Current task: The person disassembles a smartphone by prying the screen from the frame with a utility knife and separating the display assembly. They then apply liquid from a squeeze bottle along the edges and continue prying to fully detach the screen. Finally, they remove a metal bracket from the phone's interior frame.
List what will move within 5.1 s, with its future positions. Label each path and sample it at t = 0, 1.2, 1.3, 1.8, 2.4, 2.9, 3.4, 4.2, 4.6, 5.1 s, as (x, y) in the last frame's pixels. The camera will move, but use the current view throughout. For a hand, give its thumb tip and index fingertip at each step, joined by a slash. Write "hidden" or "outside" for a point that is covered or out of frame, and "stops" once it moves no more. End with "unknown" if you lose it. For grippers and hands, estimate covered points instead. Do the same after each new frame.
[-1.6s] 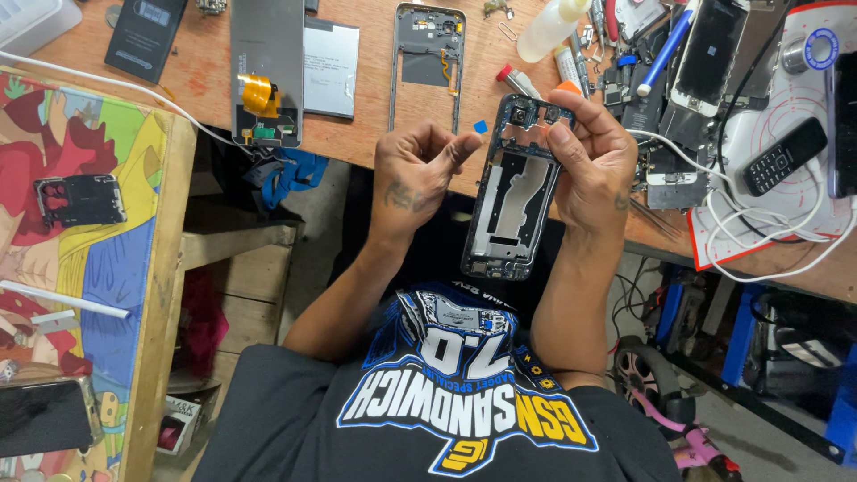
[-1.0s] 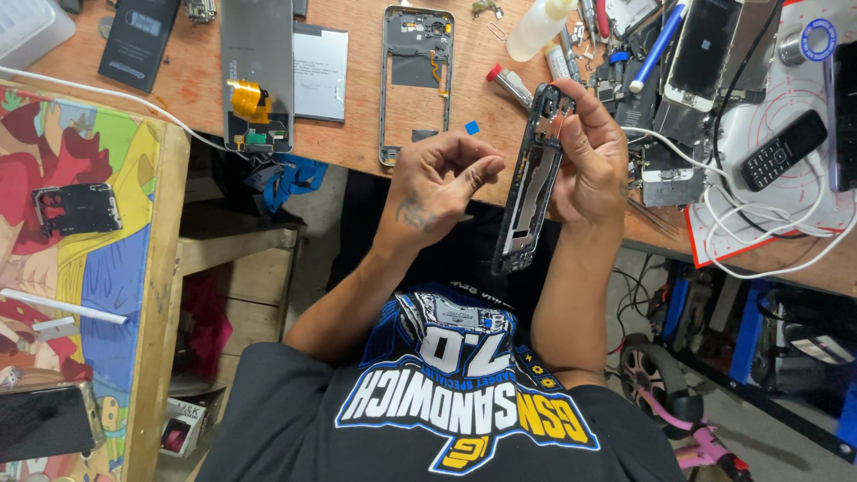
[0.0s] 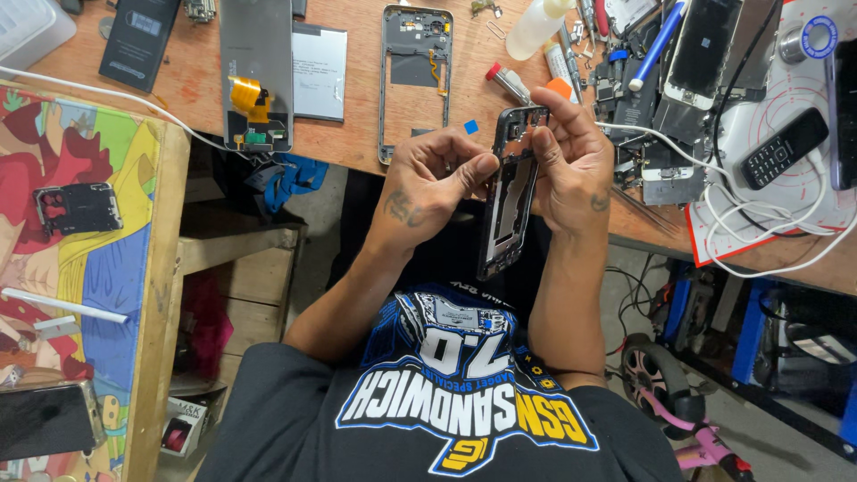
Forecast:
black and silver smartphone chassis: (510, 191) (500, 180) (503, 183) (501, 194) (515, 170) (516, 170) (516, 165) (514, 166) (495, 169) (511, 159)
left hand: (491, 160)/(491, 163) (483, 158)/(473, 98) (485, 157)/(480, 106) (472, 149)/(476, 117) (441, 109)/(441, 104) (441, 106)/(442, 109) (446, 116)/(445, 122) (472, 146)/(475, 146) (466, 139)/(467, 145) (464, 134)/(466, 148)
right hand: (535, 130)/(540, 92) (478, 210)/(504, 122) (479, 214)/(504, 126) (499, 218)/(486, 141) (572, 148)/(487, 121) (572, 142)/(484, 116) (575, 149)/(501, 113) (559, 169)/(510, 144) (522, 177)/(503, 134) (567, 156)/(513, 125)

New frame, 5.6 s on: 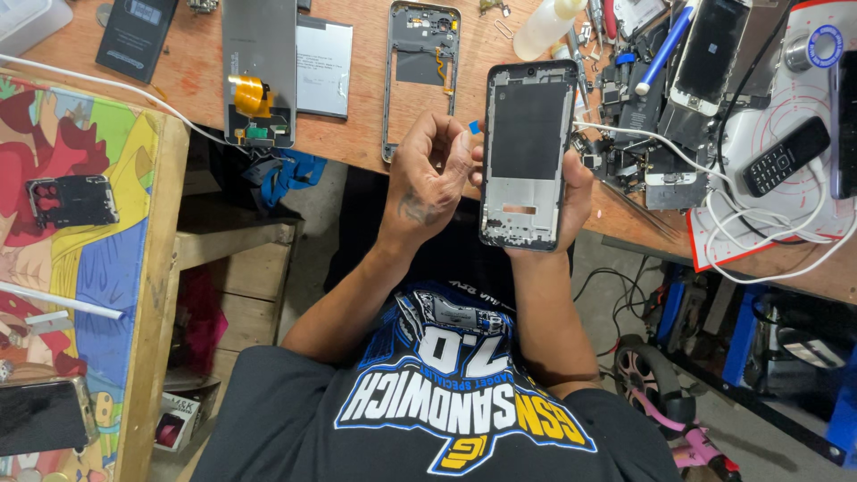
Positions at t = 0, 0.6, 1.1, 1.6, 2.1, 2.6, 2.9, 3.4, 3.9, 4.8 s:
black and silver smartphone chassis: (528, 157) (509, 166) (489, 170) (505, 171) (523, 166) (525, 185) (511, 147) (509, 112) (453, 97) (381, 123)
thin metal blade tool: (643, 213) (643, 213) (643, 213) (643, 213) (643, 213) (643, 213) (643, 213) (643, 213) (631, 205) (520, 210)
left hand: (472, 133)/(470, 145) (472, 129)/(475, 128) (478, 130)/(475, 142) (473, 135)/(470, 143) (425, 94)/(445, 111) (487, 150)/(478, 149) (461, 171)/(454, 152) (463, 170)/(435, 129) (463, 164)/(445, 127) (422, 150)/(425, 143)
right hand: (576, 160)/(516, 124) (535, 191)/(522, 128) (491, 207)/(502, 135) (535, 191)/(523, 135) (586, 150)/(493, 129) (586, 140)/(487, 146) (591, 136)/(514, 147) (586, 175)/(567, 156) (631, 208)/(642, 202) (509, 205)/(523, 199)

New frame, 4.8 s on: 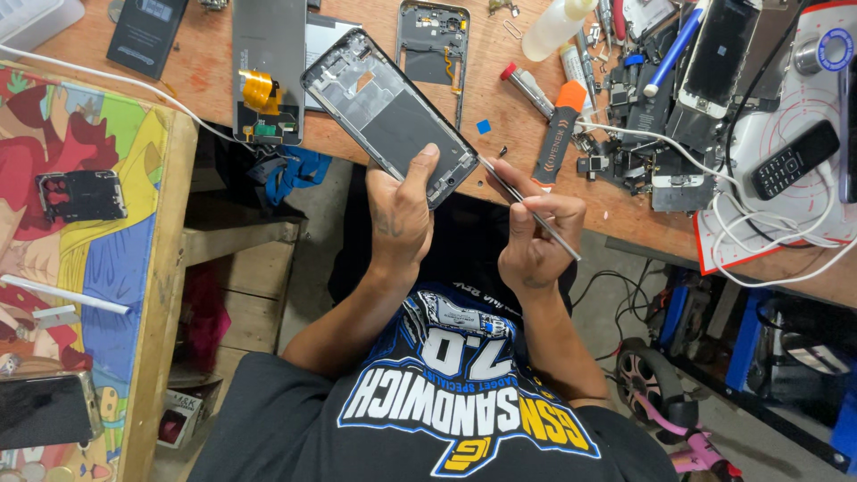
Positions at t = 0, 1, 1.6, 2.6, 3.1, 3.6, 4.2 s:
black and silver smartphone chassis: (390, 120) (389, 142) (389, 140) (400, 141) stops
left hand: (431, 148)/(433, 141) (437, 161)/(437, 152) (437, 163)/(441, 153) (446, 165)/(452, 163) (445, 168)/(452, 162) (448, 174)/(458, 170) (443, 167)/(454, 168)
right hand: (518, 205)/(532, 199) (519, 198)/(513, 177) (523, 191)/(514, 173) (530, 194)/(521, 176) (533, 205)/(530, 191) (524, 196)/(523, 185) (529, 204)/(530, 190)

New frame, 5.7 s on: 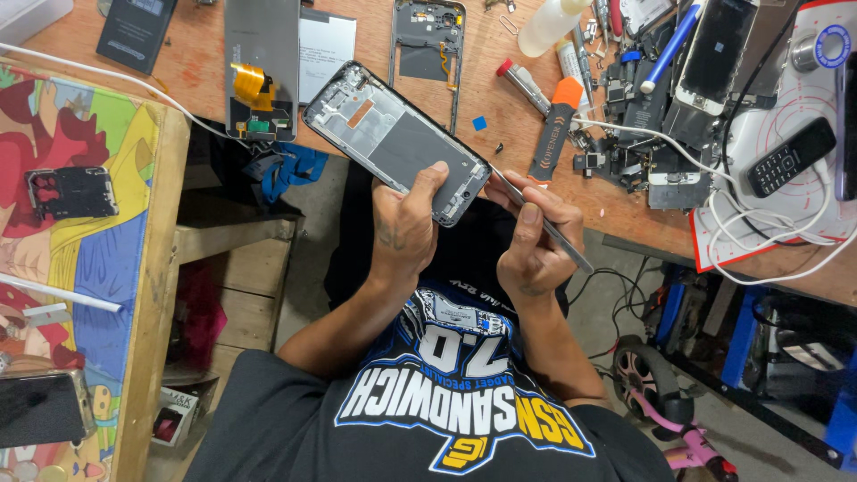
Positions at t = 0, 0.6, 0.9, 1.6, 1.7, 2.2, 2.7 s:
left hand: (440, 166)/(445, 160) (441, 170)/(449, 165) (443, 172)/(443, 160) (452, 177)/(456, 172) (447, 171)/(453, 166) (440, 163)/(443, 156) (448, 175)/(457, 177)
right hand: (530, 206)/(532, 191) (528, 204)/(530, 191) (526, 203)/(530, 191) (518, 192)/(523, 180) (525, 195)/(529, 183) (527, 200)/(531, 187) (515, 191)/(517, 180)

